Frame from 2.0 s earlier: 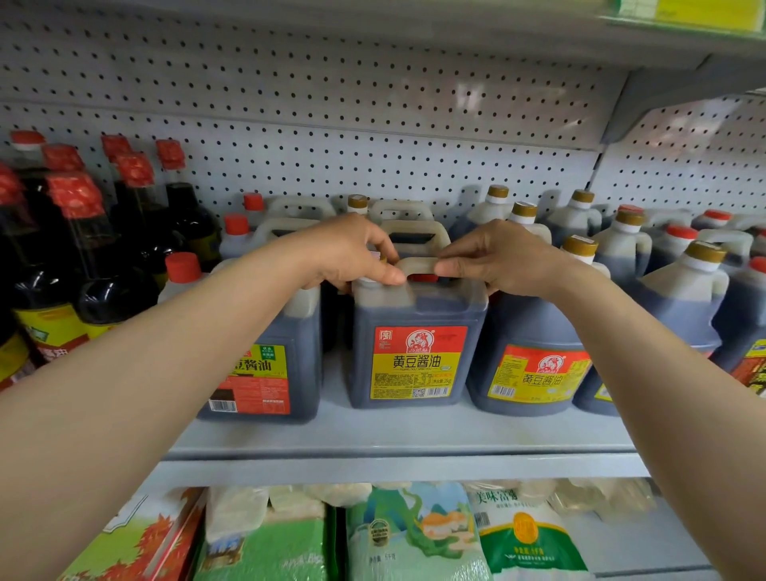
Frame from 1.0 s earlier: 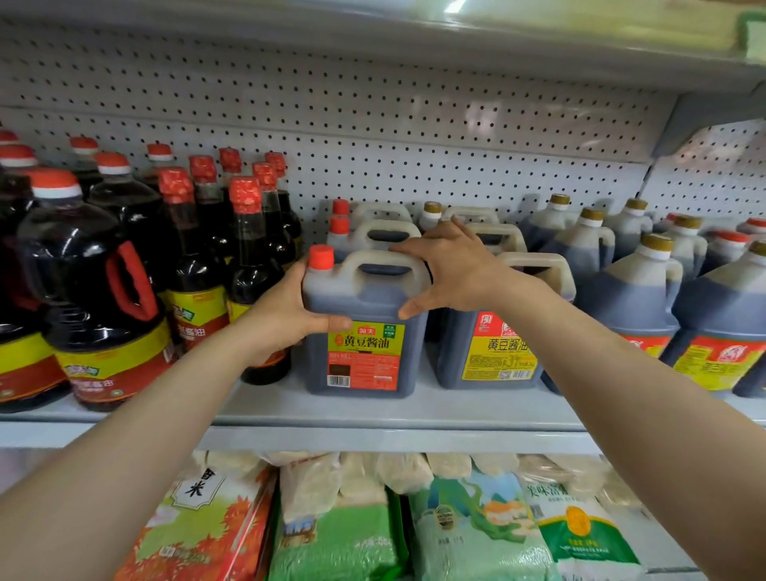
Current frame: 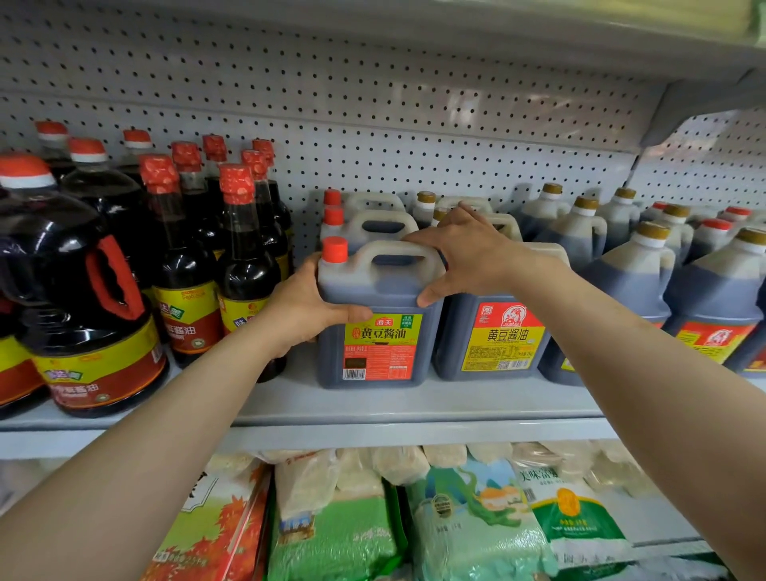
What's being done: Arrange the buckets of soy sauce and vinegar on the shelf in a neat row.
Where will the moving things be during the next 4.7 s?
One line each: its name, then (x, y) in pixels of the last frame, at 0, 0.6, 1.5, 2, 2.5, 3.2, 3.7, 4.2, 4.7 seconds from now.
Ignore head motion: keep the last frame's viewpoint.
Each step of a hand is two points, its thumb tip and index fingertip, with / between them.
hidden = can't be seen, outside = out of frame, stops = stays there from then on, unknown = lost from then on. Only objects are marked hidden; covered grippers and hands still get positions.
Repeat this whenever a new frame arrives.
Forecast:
left hand: (373, 310)/(343, 254) (374, 311)/(344, 255) (394, 337)/(336, 313) (519, 451)/(418, 410) (543, 462)/(437, 417) (509, 391)/(447, 357) (493, 375)/(437, 346) (491, 377)/(435, 349) (403, 418)/(368, 393)
right hand: (414, 299)/(402, 234) (413, 300)/(400, 242) (518, 267)/(516, 226) (647, 409)/(629, 371) (634, 434)/(617, 398) (538, 373)/(547, 351) (528, 377)/(538, 350) (527, 383)/(539, 351) (529, 413)/(538, 379)

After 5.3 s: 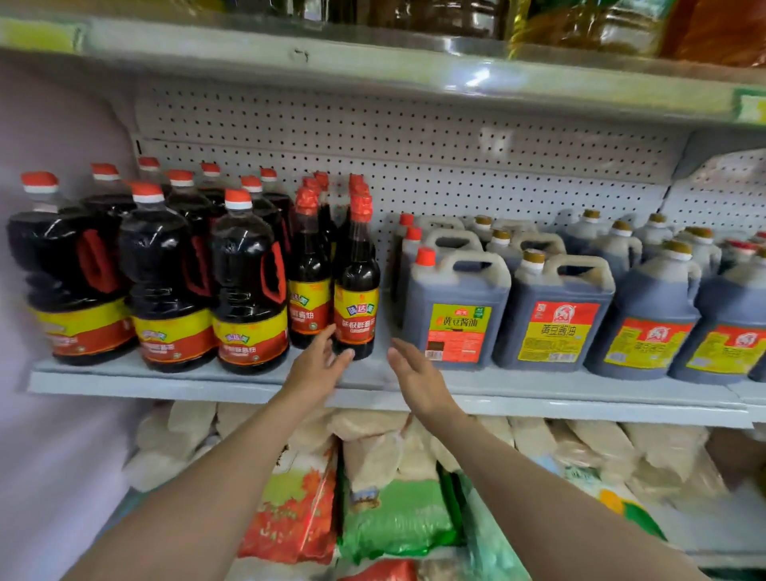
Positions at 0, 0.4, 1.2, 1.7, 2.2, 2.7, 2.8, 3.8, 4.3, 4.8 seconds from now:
slim soy sauce bottle with red cap: (358, 281) (357, 280) (369, 282) stops
left hand: (352, 349)/(333, 322) (348, 350)/(330, 320) (358, 356)/(340, 316) (366, 359)/(345, 316) (366, 355)/(348, 316) (347, 232)/(349, 240) (348, 221)/(358, 243) (345, 210)/(366, 238) (344, 207)/(355, 245) (347, 210)/(361, 242)
right hand: (390, 351)/(393, 341) (371, 317)/(365, 318) (373, 322)/(380, 315) (374, 328)/(384, 317) (374, 324)/(379, 325) (409, 185)/(412, 179) (398, 185)/(403, 177) (351, 199)/(371, 192) (358, 201)/(378, 193) (362, 200)/(378, 196)

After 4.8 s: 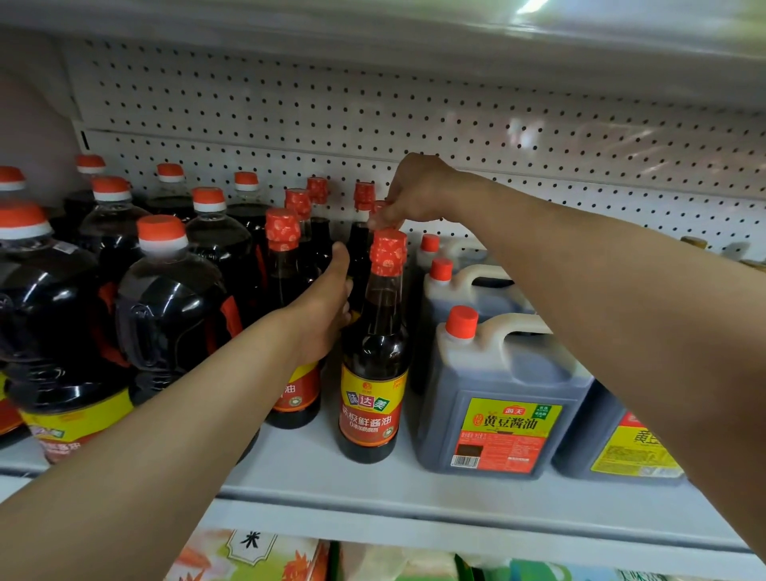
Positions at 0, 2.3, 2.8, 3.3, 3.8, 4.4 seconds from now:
slim soy sauce bottle with red cap: (359, 246) (373, 254) (369, 244) stops
slim soy sauce bottle with red cap: (320, 240) (320, 240) (320, 240) (320, 240) (325, 252) (333, 254)
right hand: (370, 223)/(393, 216) (369, 200)/(394, 193) (346, 168)/(380, 168) (316, 180)/(333, 176) (303, 191)/(324, 181) (314, 193)/(339, 174)

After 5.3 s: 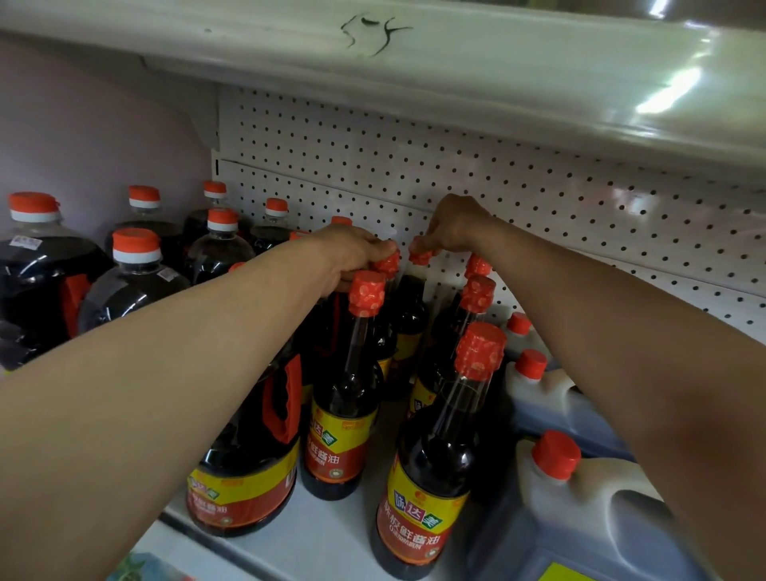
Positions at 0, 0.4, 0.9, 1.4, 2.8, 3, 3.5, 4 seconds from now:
slim soy sauce bottle with red cap: (382, 335) (382, 335) (385, 341) (389, 342) (385, 354) stops
slim soy sauce bottle with red cap: (347, 388) (347, 388) (347, 388) (347, 388) (341, 398) (341, 397) (344, 414) (339, 430)
left hand: (400, 245)/(385, 245) (350, 205)/(371, 261) (353, 203)/(375, 264) (356, 202)/(376, 265) (333, 229)/(352, 297) (332, 236)/(348, 308) (333, 250)/(352, 321) (328, 249)/(353, 325)
right hand: (408, 252)/(432, 235) (379, 247)/(392, 248) (381, 270)/(393, 259) (388, 272)/(402, 263) (342, 288)/(358, 273) (351, 307)/(363, 279) (352, 313)/(375, 287) (346, 325)/(371, 300)

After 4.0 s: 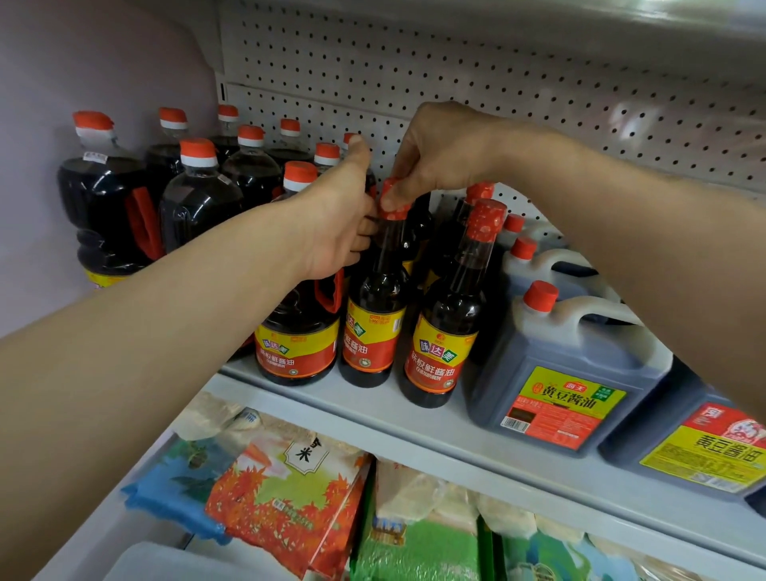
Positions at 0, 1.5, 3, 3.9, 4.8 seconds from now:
slim soy sauce bottle with red cap: (407, 246) (412, 248) (384, 225) stops
large soy sauce bottle with red handle: (300, 294) (300, 294) (289, 280) (304, 280) (302, 275)
large soy sauce bottle with red handle: (201, 228) (201, 228) (201, 228) (201, 228) (199, 253)
left hand: (366, 142)/(380, 217) (392, 284)/(361, 257) (271, 296)/(255, 274) (262, 342)/(248, 305) (200, 322)/(169, 273)
right hand: (381, 206)/(397, 191) (408, 179)/(414, 163) (292, 222)/(317, 190) (285, 357)/(306, 342) (193, 338)/(236, 325)

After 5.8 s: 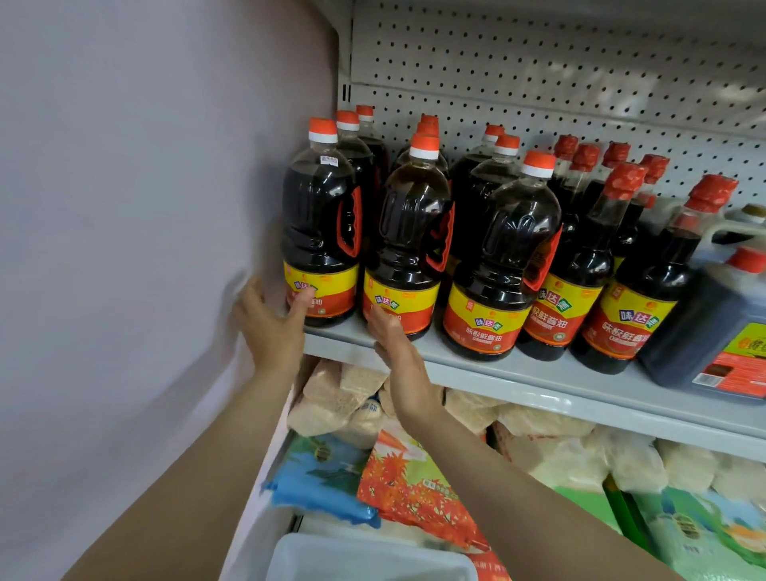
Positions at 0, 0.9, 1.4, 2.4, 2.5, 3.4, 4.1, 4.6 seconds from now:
left hand: (312, 290)/(264, 280) (328, 294)/(297, 256) (328, 301)/(286, 273) (499, 326)/(454, 286) (498, 325)/(454, 286) (424, 320)/(354, 293) (531, 373)/(488, 353) (627, 383)/(579, 357)
right hand: (389, 315)/(372, 304) (341, 297)/(344, 284) (404, 318)/(378, 321) (526, 330)/(518, 312) (525, 330)/(517, 311) (515, 342)/(523, 325) (636, 376)/(604, 371) (709, 395)/(679, 381)

